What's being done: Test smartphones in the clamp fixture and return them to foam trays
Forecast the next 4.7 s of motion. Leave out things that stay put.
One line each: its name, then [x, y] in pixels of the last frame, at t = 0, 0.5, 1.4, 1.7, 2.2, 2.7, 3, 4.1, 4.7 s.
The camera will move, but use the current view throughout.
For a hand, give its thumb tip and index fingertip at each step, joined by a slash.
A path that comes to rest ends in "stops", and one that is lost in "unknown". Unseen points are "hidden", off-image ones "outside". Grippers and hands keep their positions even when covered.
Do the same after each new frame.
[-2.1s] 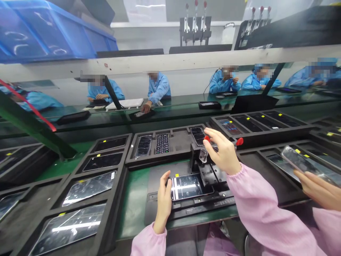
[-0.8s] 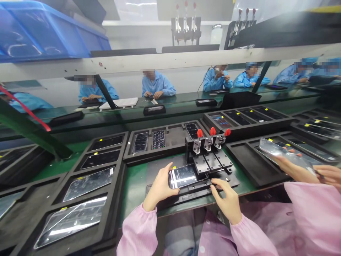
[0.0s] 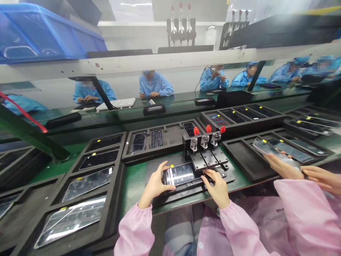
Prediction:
red-tipped toggle clamp lever: [196, 131] [196, 131] [196, 131] [196, 131] [196, 131] [197, 151] stops
left hand: [175, 187]/[169, 162] [173, 187]/[168, 163] [171, 188]/[171, 163] [170, 188]/[168, 163] [161, 184]/[159, 169] stops
right hand: [205, 177]/[205, 171] [203, 176]/[206, 175] [203, 179]/[205, 175] [206, 179]/[210, 178] [193, 132]/[192, 126] [201, 162]/[196, 153] [197, 163]/[195, 152] [219, 188]/[215, 186] [212, 193]/[212, 195]

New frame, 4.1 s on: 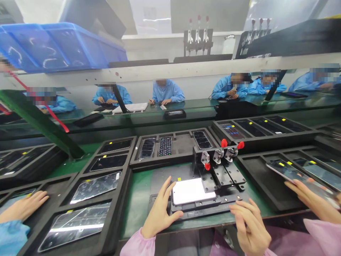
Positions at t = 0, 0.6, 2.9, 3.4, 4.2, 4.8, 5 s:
right hand: [236, 215]/[230, 213] [225, 219]/[226, 223] unknown

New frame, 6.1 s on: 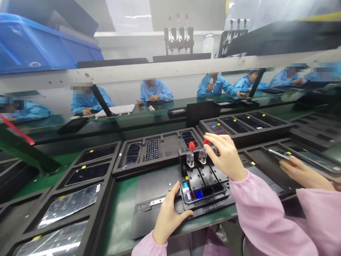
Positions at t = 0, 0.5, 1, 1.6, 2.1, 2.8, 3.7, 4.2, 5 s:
smartphone with yellow sticker: [198, 191] [187, 192] stops
red-tipped toggle clamp lever: [206, 144] [204, 145] [211, 165] [205, 164] [205, 165] [205, 165] [205, 165] [205, 165] [208, 145]
black sliding phone holder plate: [202, 202] [191, 204] stops
left hand: [190, 212]/[178, 182] [177, 212]/[167, 183] [171, 216]/[161, 188] [181, 215]/[176, 187] [171, 209]/[163, 185] [167, 206]/[164, 189] [167, 206]/[165, 189] [167, 207]/[165, 189] [166, 201]/[168, 196]
right hand: [208, 147]/[205, 139] [205, 145]/[202, 141] [216, 168]/[212, 166] [208, 174]/[204, 165] [225, 181]/[219, 175] [219, 176]/[216, 175] [208, 170]/[211, 169] [207, 169]/[209, 168] [221, 169]/[220, 164]

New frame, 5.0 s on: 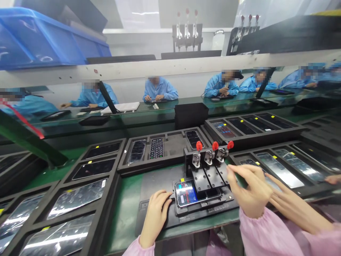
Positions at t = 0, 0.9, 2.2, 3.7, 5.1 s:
smartphone with yellow sticker: [191, 193] [205, 191] [205, 191] [205, 191] [179, 197]
red-tipped toggle clamp lever: [230, 145] [224, 161] [234, 153] stops
black sliding phone holder plate: [195, 206] [209, 202] [209, 202] [209, 202] [182, 210]
left hand: [170, 201]/[172, 195] [183, 197]/[188, 181] [181, 197]/[185, 182] [182, 197]/[185, 184] [154, 203]/[158, 189]
right hand: [229, 171]/[229, 166] [222, 174]/[222, 161] [242, 194]/[239, 190] [242, 197]/[240, 193] [243, 193]/[241, 198]

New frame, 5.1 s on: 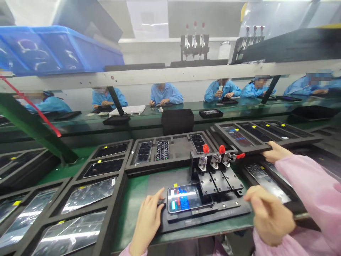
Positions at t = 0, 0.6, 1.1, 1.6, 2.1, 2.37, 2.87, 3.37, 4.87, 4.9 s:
smartphone with yellow sticker: [185, 198] [157, 205] [159, 204] [159, 204] [158, 204] [159, 204] [160, 139] [180, 128] [183, 148] [183, 148]
black sliding phone holder plate: [188, 212] [157, 220] [160, 215] stops
left hand: [160, 203]/[164, 190] [130, 213]/[131, 200] [131, 211]/[132, 200] [132, 211]/[132, 200] [133, 214]/[134, 200] [133, 215]/[134, 201] [133, 215]/[134, 203] [134, 197]/[130, 184] [171, 135]/[170, 140] [170, 135]/[169, 139]
right hand: [251, 196]/[249, 201] [170, 209]/[169, 201] [178, 195]/[174, 186] [177, 197]/[172, 187] [159, 231]/[149, 187] [158, 223]/[145, 185] [154, 142]/[162, 123] [174, 127]/[185, 114] [192, 135]/[196, 133] [194, 135]/[198, 133]

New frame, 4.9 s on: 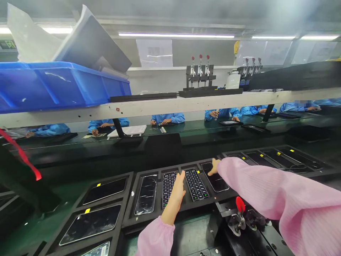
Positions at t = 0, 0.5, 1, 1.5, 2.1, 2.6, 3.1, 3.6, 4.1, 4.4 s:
smartphone in clear film: [215, 178] [214, 176] [200, 165] outside outside outside outside outside outside outside
left hand: [183, 171]/[179, 173] [141, 194]/[140, 174] outside unknown
right hand: [208, 166]/[211, 162] [206, 171]/[209, 169] [201, 174]/[196, 142] outside outside outside outside outside outside outside

